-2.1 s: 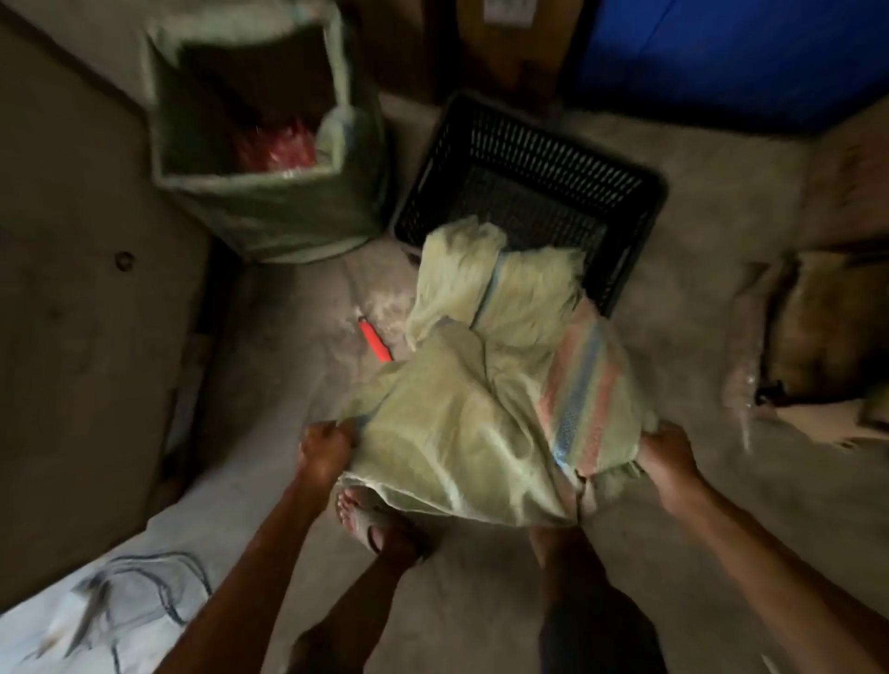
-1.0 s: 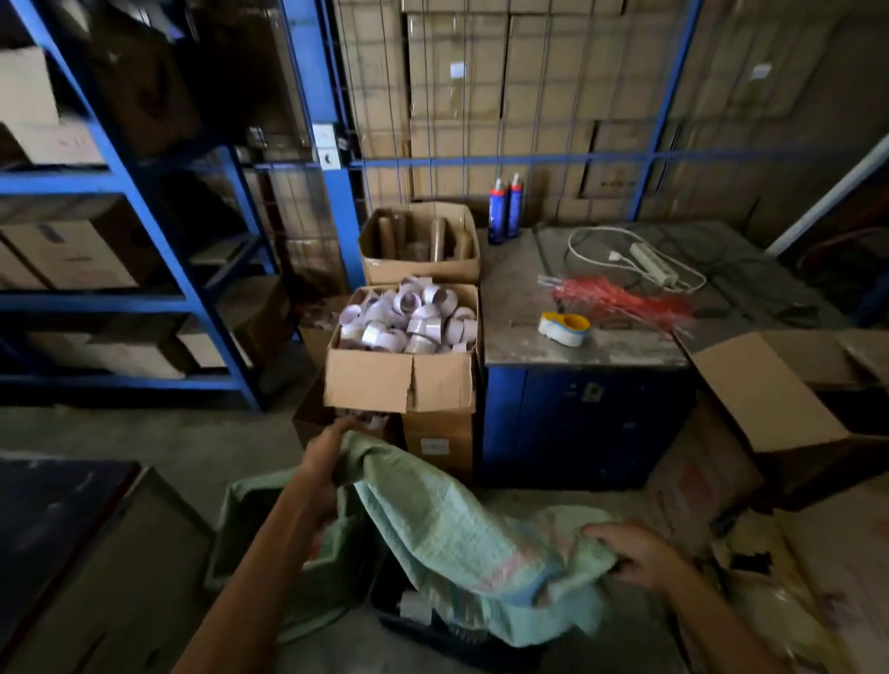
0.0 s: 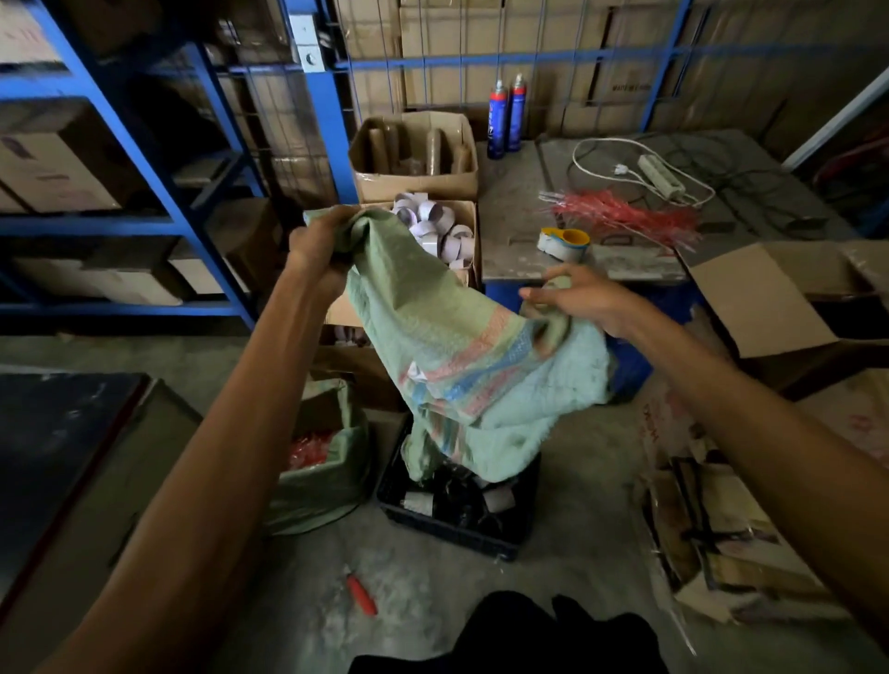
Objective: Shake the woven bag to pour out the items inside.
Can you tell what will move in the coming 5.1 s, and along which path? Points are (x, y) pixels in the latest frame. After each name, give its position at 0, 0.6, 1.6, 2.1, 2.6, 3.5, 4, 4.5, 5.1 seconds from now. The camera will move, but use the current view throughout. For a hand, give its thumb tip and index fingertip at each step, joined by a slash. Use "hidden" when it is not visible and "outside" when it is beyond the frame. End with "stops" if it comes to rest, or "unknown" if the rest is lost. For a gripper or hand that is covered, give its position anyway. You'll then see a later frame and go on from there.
green woven bag with stripes and white label: (465, 359) (429, 387) (457, 383) (471, 378) (512, 340) (461, 325) (448, 390) (452, 368) (466, 327)
left hand: (361, 212)/(359, 216) (285, 289)/(279, 293) (441, 279)/(430, 261) (480, 269)/(472, 247) (429, 198)/(439, 204) (392, 241)/(373, 220) (395, 359)/(382, 360) (336, 388)/(338, 391) (328, 334)/(333, 337)
right hand: (519, 299)/(535, 288) (569, 380)/(569, 345) (505, 272)/(491, 277) (514, 384)/(551, 255) (539, 290)/(551, 266) (520, 272)/(521, 256) (496, 408)/(510, 389) (561, 371)/(562, 378) (574, 331)/(588, 333)

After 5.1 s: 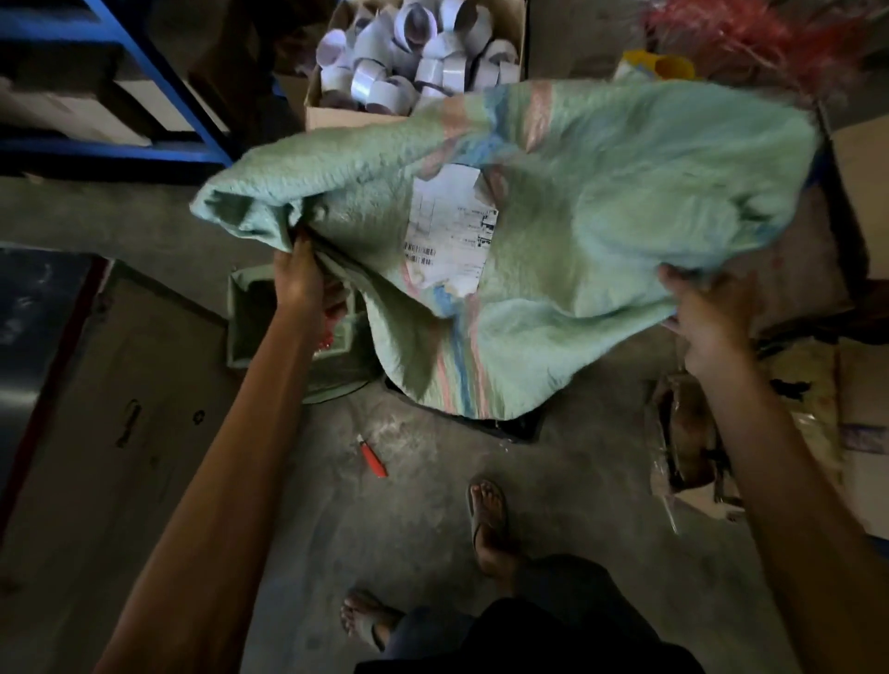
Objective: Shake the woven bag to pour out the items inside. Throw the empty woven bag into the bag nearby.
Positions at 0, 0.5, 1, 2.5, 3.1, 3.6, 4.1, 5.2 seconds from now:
green woven bag with stripes and white label: (500, 236) (485, 283) (485, 241) (470, 155) (547, 166) (546, 209) (453, 209) outside
left hand: (300, 234)/(310, 236) (352, 213)/(385, 218) (495, 256)/(456, 157) (531, 234)/(546, 218) (532, 260)/(530, 288) (627, 340)/(465, 126) outside outside
right hand: (666, 254)/(689, 261) (585, 250)/(589, 241) (576, 198)/(533, 188) (539, 311)/outside (763, 27)/outside outside (477, 424)/(499, 169) outside

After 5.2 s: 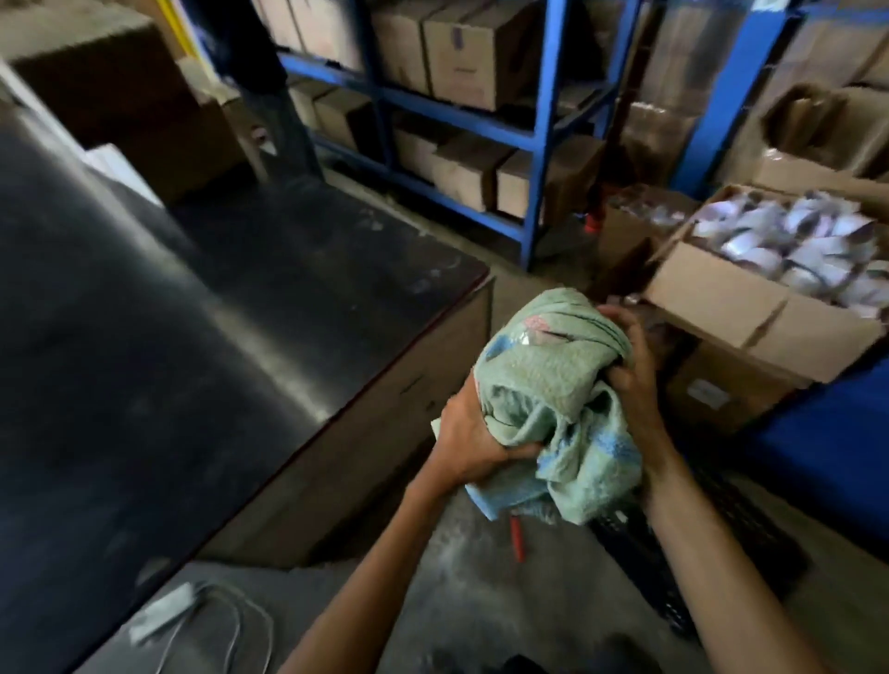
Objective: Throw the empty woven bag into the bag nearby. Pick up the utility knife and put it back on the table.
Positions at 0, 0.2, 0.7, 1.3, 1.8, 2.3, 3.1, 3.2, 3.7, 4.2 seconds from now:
green woven bag with stripes and white label: (553, 403) (467, 429) (535, 395) (519, 357) (531, 382) stops
red utility knife: (517, 536) (517, 536) (517, 536) (517, 536) (517, 536) (517, 536) (511, 533) (508, 531) (465, 501) (291, 437)
left hand: (551, 448)/(509, 369) (448, 425)/(429, 416) (522, 384)/(510, 404) (523, 354)/(501, 363) (534, 390)/(508, 380) (498, 481)/(476, 466) (473, 585)/(450, 565) (472, 585)/(449, 567) (432, 546)/(401, 521) (228, 517)/(175, 480)
right hand: (585, 361)/(595, 313) (470, 382)/(474, 349) (530, 355)/(538, 338) (529, 355)/(534, 325) (547, 393)/(556, 369) (530, 457)/(528, 435) (505, 539)/(518, 528) (505, 538)/(516, 526) (469, 510)/(474, 502) (299, 460)/(307, 441)

